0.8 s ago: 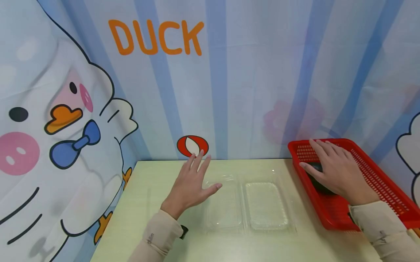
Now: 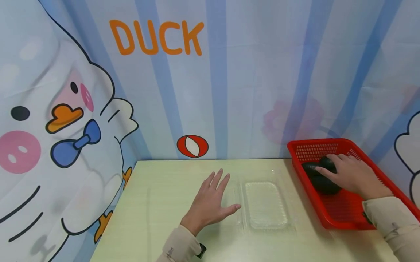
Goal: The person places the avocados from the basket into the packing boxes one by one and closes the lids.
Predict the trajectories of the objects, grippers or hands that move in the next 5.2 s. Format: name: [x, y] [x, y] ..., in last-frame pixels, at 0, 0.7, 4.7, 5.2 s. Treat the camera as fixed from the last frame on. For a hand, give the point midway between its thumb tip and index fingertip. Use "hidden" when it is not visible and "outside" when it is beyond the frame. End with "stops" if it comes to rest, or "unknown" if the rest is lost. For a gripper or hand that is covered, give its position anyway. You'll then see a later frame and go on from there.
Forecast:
left hand: [231, 184] [245, 199] [252, 199] [253, 200]
right hand: [312, 161] [325, 165] unknown

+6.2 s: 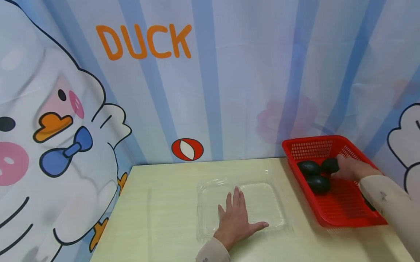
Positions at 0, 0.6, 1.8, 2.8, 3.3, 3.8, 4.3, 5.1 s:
dark green avocado: [334, 166] [331, 163] [316, 161] [302, 170] [287, 175] [274, 183] [266, 191] [260, 202]
right hand: [325, 168] [319, 164] [302, 161] [289, 169] [276, 174] [265, 181] [259, 188] [255, 200]

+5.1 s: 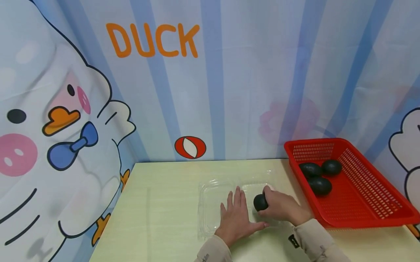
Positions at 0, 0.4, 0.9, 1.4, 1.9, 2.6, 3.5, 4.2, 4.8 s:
dark green avocado: [261, 202] [257, 210] [258, 213] [261, 215] stops
dark green avocado: [310, 170] [310, 170] [310, 170] [310, 170] [310, 170] [310, 170] [308, 169] [304, 165] [301, 166]
right hand: [257, 199] [251, 207] [248, 206] [252, 199] [271, 181] [294, 162] [303, 169] [301, 163] [298, 163]

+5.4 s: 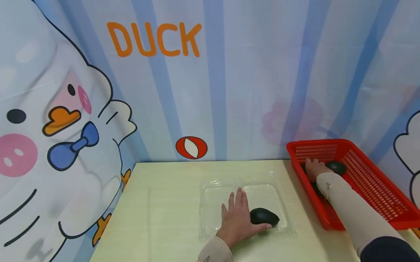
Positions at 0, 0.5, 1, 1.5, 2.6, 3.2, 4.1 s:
dark green avocado: [304, 167] [305, 168] [305, 167] [305, 166] [302, 166] [288, 176] [270, 196]
right hand: [300, 165] [300, 167] [298, 166] [298, 164] [296, 166] [283, 174] [267, 192]

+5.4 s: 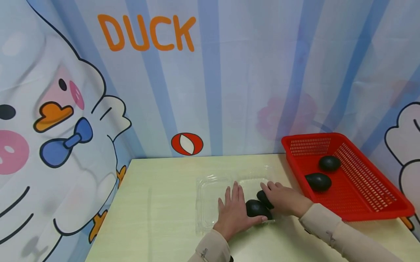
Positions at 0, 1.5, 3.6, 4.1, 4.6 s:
right hand: [261, 196] [290, 165] [304, 177] [305, 174] [306, 171]

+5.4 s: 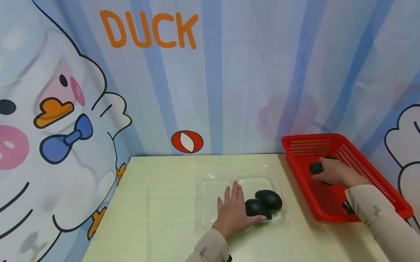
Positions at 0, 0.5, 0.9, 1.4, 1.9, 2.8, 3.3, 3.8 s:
dark green avocado: [317, 169] [316, 168] [310, 168] [296, 168] [282, 172] [256, 187] [251, 191] [249, 189]
right hand: [306, 171] [304, 170] [297, 170] [286, 168] [273, 172] [250, 186] [245, 190] [244, 186]

